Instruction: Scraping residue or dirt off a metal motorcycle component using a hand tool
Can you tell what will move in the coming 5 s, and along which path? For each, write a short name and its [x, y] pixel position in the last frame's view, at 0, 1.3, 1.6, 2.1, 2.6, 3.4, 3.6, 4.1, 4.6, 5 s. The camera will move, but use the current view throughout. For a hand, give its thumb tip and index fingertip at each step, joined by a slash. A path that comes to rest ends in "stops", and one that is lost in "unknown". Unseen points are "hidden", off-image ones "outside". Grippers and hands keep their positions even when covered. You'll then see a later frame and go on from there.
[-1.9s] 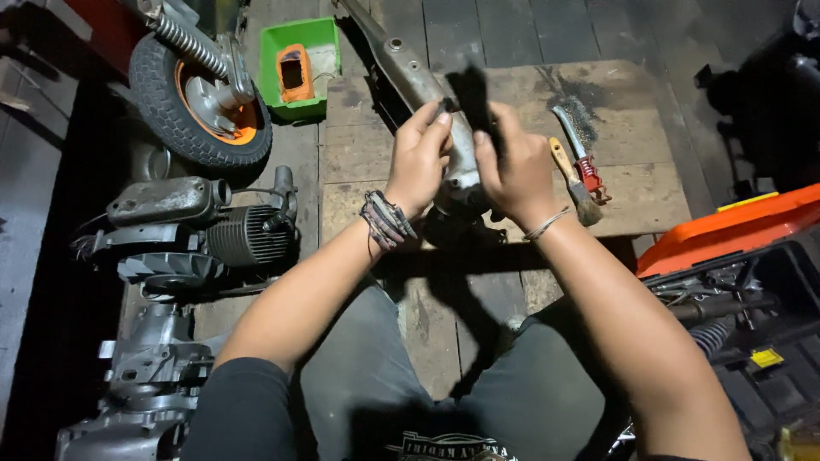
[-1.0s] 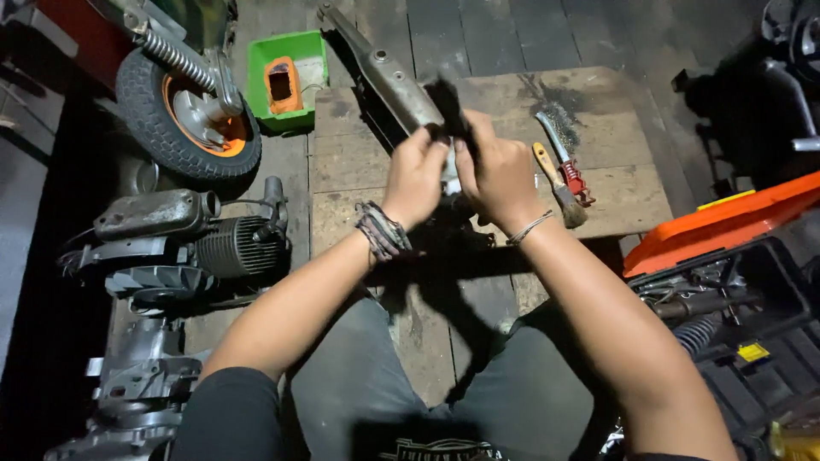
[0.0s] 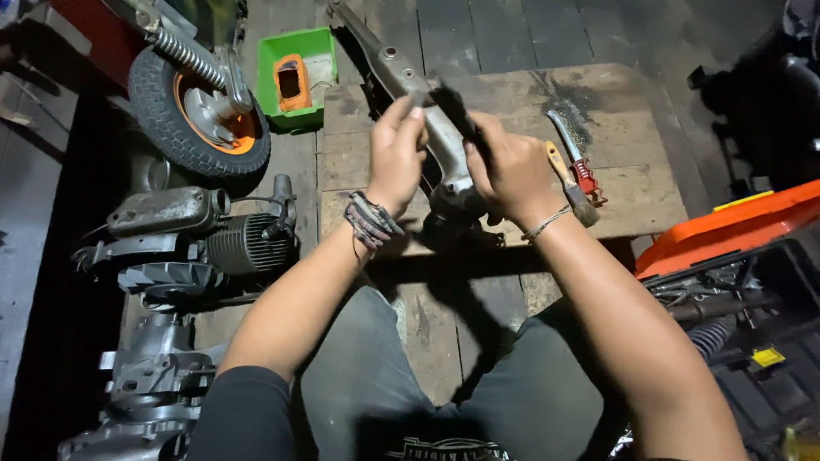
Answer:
flat black bristle brush: [455, 115] [474, 105] [453, 115] [454, 113] [462, 105] [461, 111] [461, 112] [462, 111] [467, 108] [467, 107]
short grey metal pin: [415, 105] [448, 127] [437, 129] [439, 126] [447, 128] [445, 123] [438, 119] [453, 139] [451, 125] [450, 123]
left hand: [419, 112]/[430, 94] [452, 138]/[466, 140] [449, 140]/[464, 142] [448, 138]/[463, 131] [456, 146]/[468, 136] [453, 140]/[465, 121] [442, 129]/[455, 117] [461, 154]/[469, 160] [455, 137]/[460, 122] [461, 133]/[466, 118]
right hand: [470, 147]/[465, 122] [481, 138]/[479, 109] [466, 145]/[461, 120] [468, 150]/[465, 124] [474, 142]/[471, 115] stops

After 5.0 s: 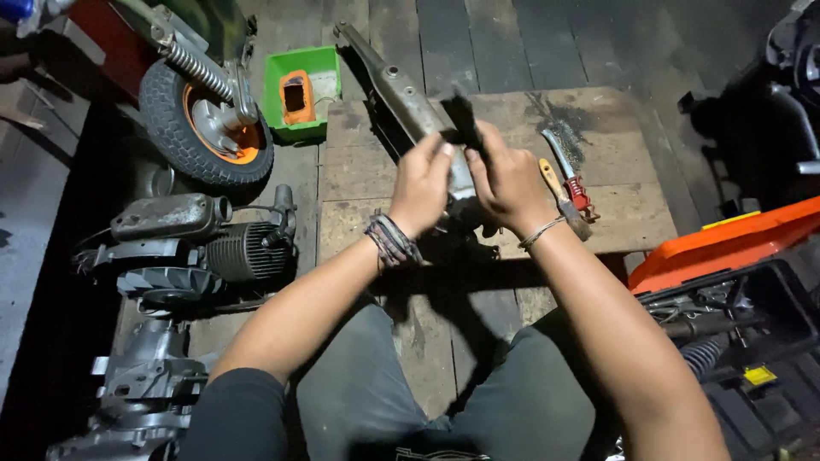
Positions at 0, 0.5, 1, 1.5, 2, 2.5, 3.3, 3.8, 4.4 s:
left hand: [457, 147]/[462, 133] [454, 164]/[465, 166] [448, 150]/[461, 150] [452, 165]/[461, 169] [443, 148]/[457, 146] [443, 152]/[451, 135] [449, 153]/[459, 143] [439, 139]/[451, 123] [456, 152]/[463, 143]

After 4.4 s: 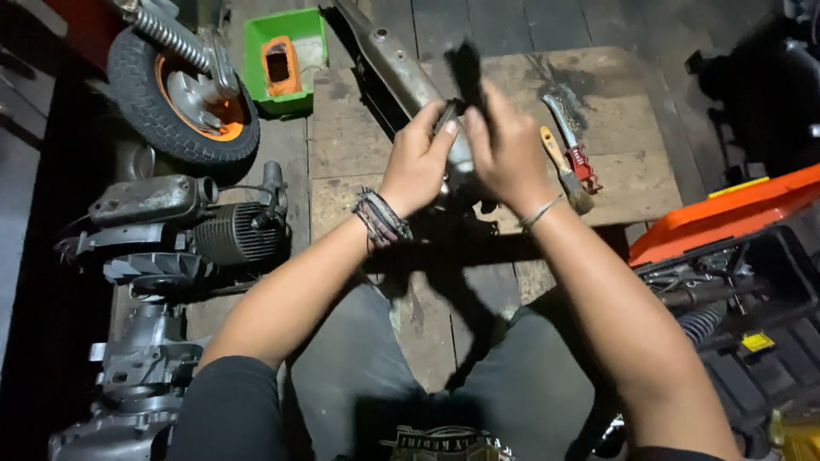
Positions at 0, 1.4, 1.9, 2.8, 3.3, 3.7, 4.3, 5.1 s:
flat black bristle brush: [468, 79] [551, 168] [561, 157] [567, 171] hidden hidden hidden hidden
short grey metal pin: [447, 115] [447, 105] [473, 102] [431, 79] [464, 84] [470, 121] [449, 114] [461, 120]
thin frayed wire brush: hidden hidden [497, 170] [500, 164] [537, 73] [505, 118] [496, 106] [512, 91]
left hand: [453, 123]/[460, 112] [450, 111]/[455, 97] [476, 111]/[479, 102] [430, 89]/[442, 97] [463, 100]/[467, 109] [468, 137]/[464, 144] [447, 132]/[448, 131] [458, 137]/[457, 131]
right hand: [472, 113]/[472, 76] [573, 175]/[560, 168] [592, 165]/[579, 152] [497, 182]/[520, 185] [547, 105]/[545, 106] [530, 135]/[524, 121] [524, 140]/[518, 126] [531, 120]/[528, 113]

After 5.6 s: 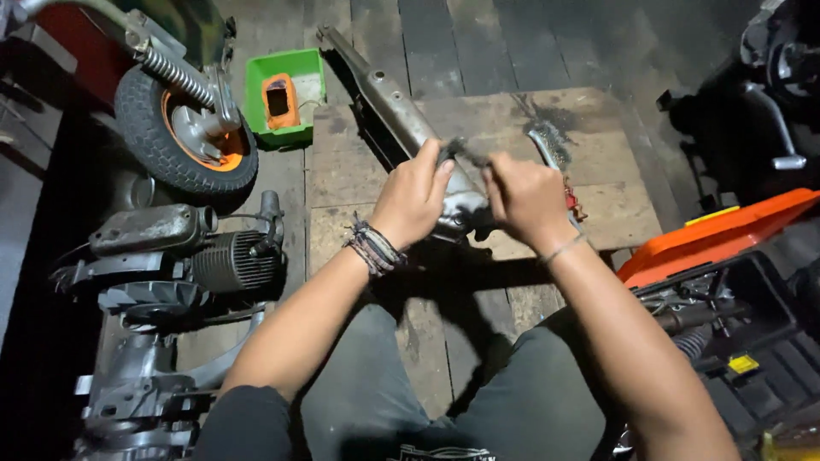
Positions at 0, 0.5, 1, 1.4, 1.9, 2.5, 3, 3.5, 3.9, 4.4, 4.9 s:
thin frayed wire brush: [477, 159] [511, 128] [511, 123] [504, 123] [483, 141] [508, 121] [489, 149] [502, 129] [482, 144] [499, 134] [473, 156]
left hand: [447, 165]/[450, 160] [455, 174]/[459, 169] [449, 164]/[456, 170] [436, 151]/[451, 168] [448, 164]/[462, 175] [444, 155]/[457, 175] [450, 164]/[452, 182] [446, 165]/[438, 171] [437, 163]/[432, 159] stops
right hand: [486, 174]/[491, 169] [522, 144]/[517, 143] [531, 147]/[519, 143] [520, 146]/[512, 143] [492, 163]/[488, 161] [527, 146]/[520, 141] [505, 170]/[502, 161] [522, 153]/[516, 138] [506, 156]/[494, 138] [515, 143]/[510, 134] [498, 175]/[486, 156]

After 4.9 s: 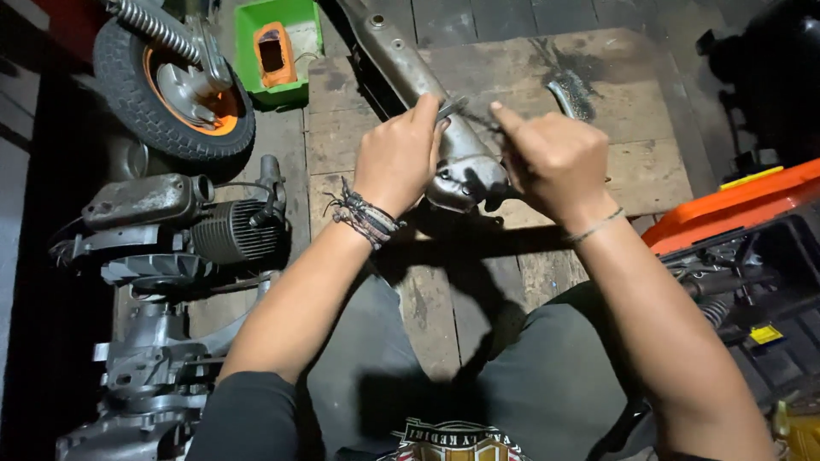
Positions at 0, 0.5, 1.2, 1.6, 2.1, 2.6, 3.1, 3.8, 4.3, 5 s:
thin frayed wire brush: [484, 120] [515, 93] [522, 85] [512, 99] [511, 105] [497, 114] [510, 102] [506, 102] [512, 98] [505, 92]
left hand: [445, 126]/[434, 115] [447, 119]/[438, 102] [446, 115]/[436, 98] [442, 123]/[434, 110] [450, 123]/[441, 112] [449, 123]/[441, 108] [446, 125]/[436, 114] [452, 126]/[446, 109] [450, 119]/[446, 101] [448, 116]/[442, 96]
right hand: [513, 137]/[500, 115] [528, 115]/[527, 99] [538, 109]/[534, 92] [525, 124]/[525, 109] [521, 124]/[530, 119] [515, 134]/[515, 126] [525, 128]/[526, 116] [521, 122]/[515, 111] [521, 120]/[523, 102] [519, 116]/[514, 99]

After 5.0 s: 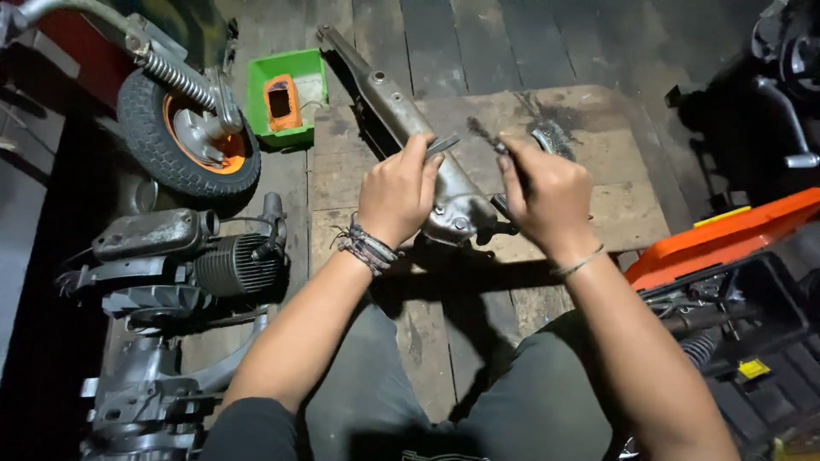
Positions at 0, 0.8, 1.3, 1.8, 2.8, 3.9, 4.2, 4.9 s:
thin frayed wire brush: [491, 140] [497, 145] [472, 159] [496, 139] [493, 144] [480, 157] [473, 160] [492, 149]
right hand: [503, 160]/[499, 146] [506, 158]/[507, 148] [485, 175]/[480, 159] [509, 162]/[507, 150] [505, 165]/[503, 152] [490, 174]/[492, 169] [490, 179]/[489, 168] [501, 169]/[509, 167]

